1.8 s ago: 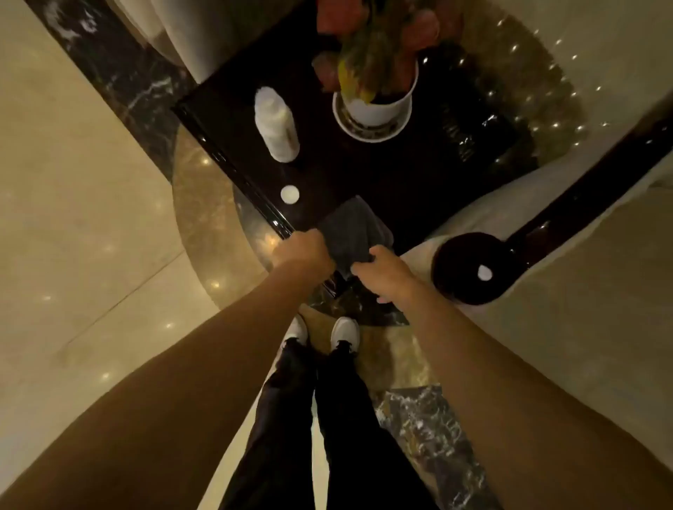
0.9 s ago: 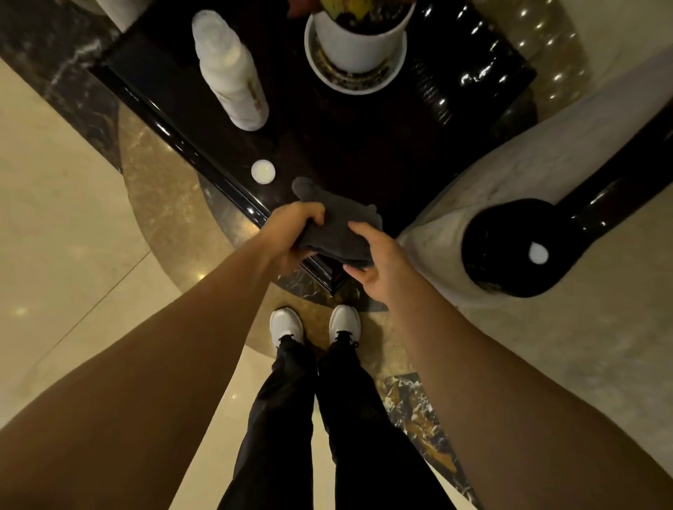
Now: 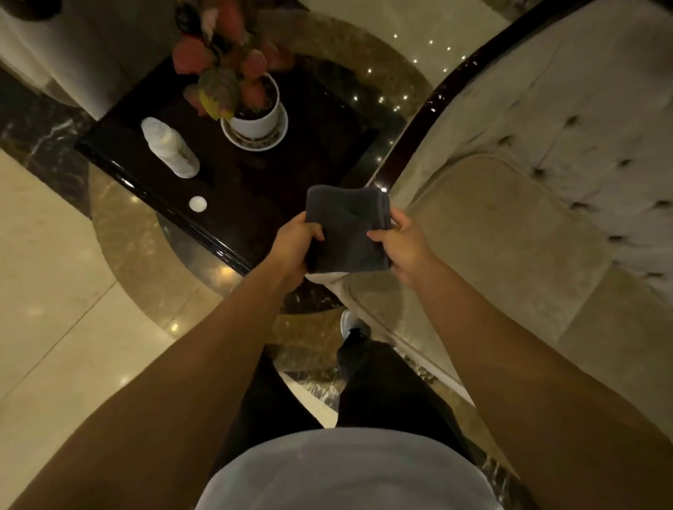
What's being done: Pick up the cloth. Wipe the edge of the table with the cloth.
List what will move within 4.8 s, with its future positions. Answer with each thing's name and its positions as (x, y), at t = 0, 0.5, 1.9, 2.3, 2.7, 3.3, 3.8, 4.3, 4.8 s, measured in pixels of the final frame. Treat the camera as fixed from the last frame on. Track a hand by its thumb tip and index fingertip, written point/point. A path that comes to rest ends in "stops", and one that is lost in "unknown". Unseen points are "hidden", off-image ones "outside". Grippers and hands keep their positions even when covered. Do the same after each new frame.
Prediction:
dark gray folded cloth: (347, 228) (347, 222) (351, 223) (359, 213) (399, 160) (384, 185) (411, 144) (441, 102) (482, 62)
left hand: (321, 245)/(333, 219) (311, 237)/(304, 227) (287, 218)/(309, 220) (299, 213)/(314, 219) (328, 194)/(318, 205) (339, 196)/(325, 188) (372, 207)/(346, 191) (411, 172)/(379, 139) (439, 140)/(413, 101)
right hand: (365, 233)/(370, 208) (330, 228)/(334, 196) (314, 226)/(318, 196) (327, 227)/(332, 197) (372, 181)/(373, 150) (368, 206)/(358, 192) (393, 153)/(386, 140) (424, 95)/(420, 90) (467, 58)/(457, 65)

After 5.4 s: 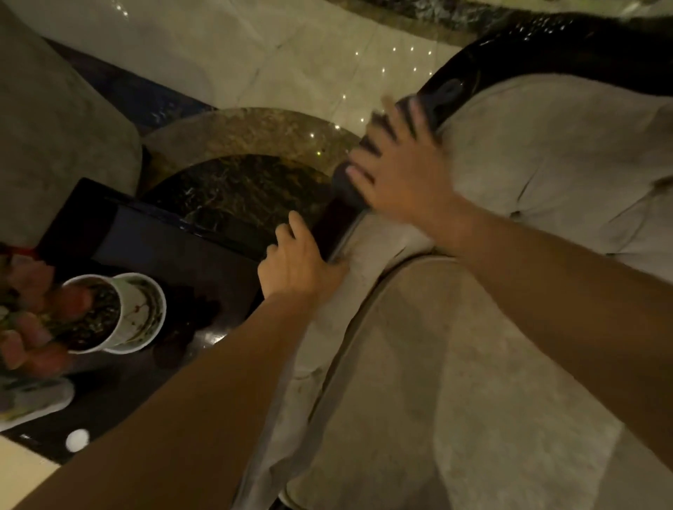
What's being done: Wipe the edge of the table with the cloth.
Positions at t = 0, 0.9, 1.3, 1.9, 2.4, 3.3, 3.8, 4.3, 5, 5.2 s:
dark gray folded cloth: (387, 145) (462, 72) (371, 162) (452, 86) (618, 58) (641, 52) outside outside outside outside
left hand: (349, 255)/(292, 208) (358, 219)/(317, 225) (349, 222)/(306, 210) (360, 222)/(328, 205) (546, 113)/(554, 14) (559, 130)/(581, 12) (620, 91)/(598, 3) outside outside outside
right hand: (352, 170)/(362, 161) (429, 75)/(438, 72) (341, 175)/(349, 177) (426, 107)/(415, 82) (595, 94)/(598, 32) (569, 97)/(619, 8) outside outside outside outside

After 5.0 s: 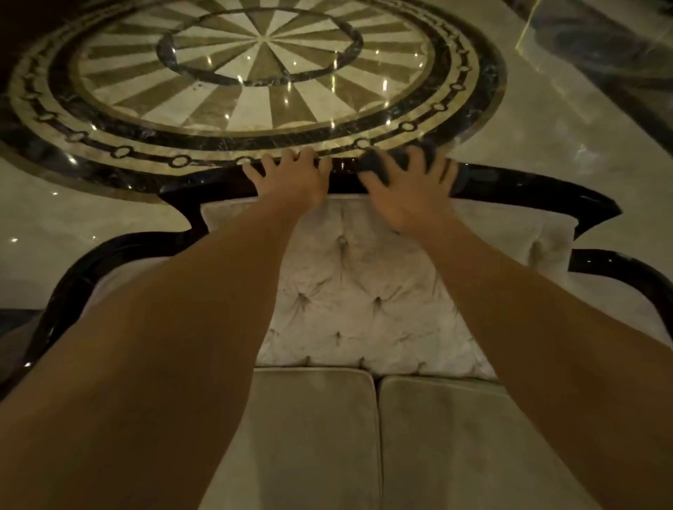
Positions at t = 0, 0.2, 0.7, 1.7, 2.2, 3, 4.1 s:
dark gray folded cloth: (408, 174) (417, 177) (402, 172) (508, 179) (600, 225) (654, 278) outside
left hand: (323, 160)/(307, 162) (317, 160)/(302, 160) (323, 159)/(306, 154) (468, 155)/(433, 164) (595, 204)/(566, 179) (588, 262)/(561, 252) outside
right hand: (364, 173)/(377, 150) (385, 174)/(396, 147) (366, 185)/(381, 154) (485, 181)/(490, 162) (614, 204)/(597, 201) (636, 261)/(636, 256) outside

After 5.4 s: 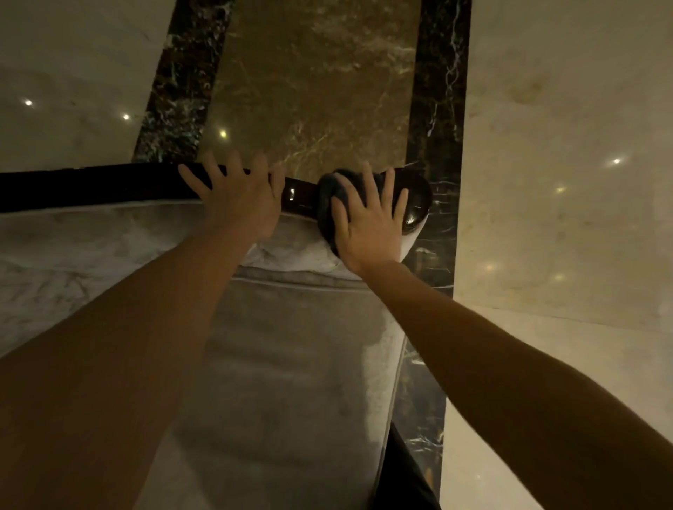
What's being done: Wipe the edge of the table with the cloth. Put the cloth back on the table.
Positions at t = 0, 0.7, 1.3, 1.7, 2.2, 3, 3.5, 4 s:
dark gray folded cloth: (355, 205) (398, 190) (304, 300) outside outside outside outside outside
left hand: (276, 170)/(260, 165) (275, 169)/(255, 171) (283, 258)/(298, 263) outside outside outside outside outside
right hand: (335, 202)/(335, 179) (389, 188)/(390, 161) (274, 327)/(276, 275) outside outside outside outside outside

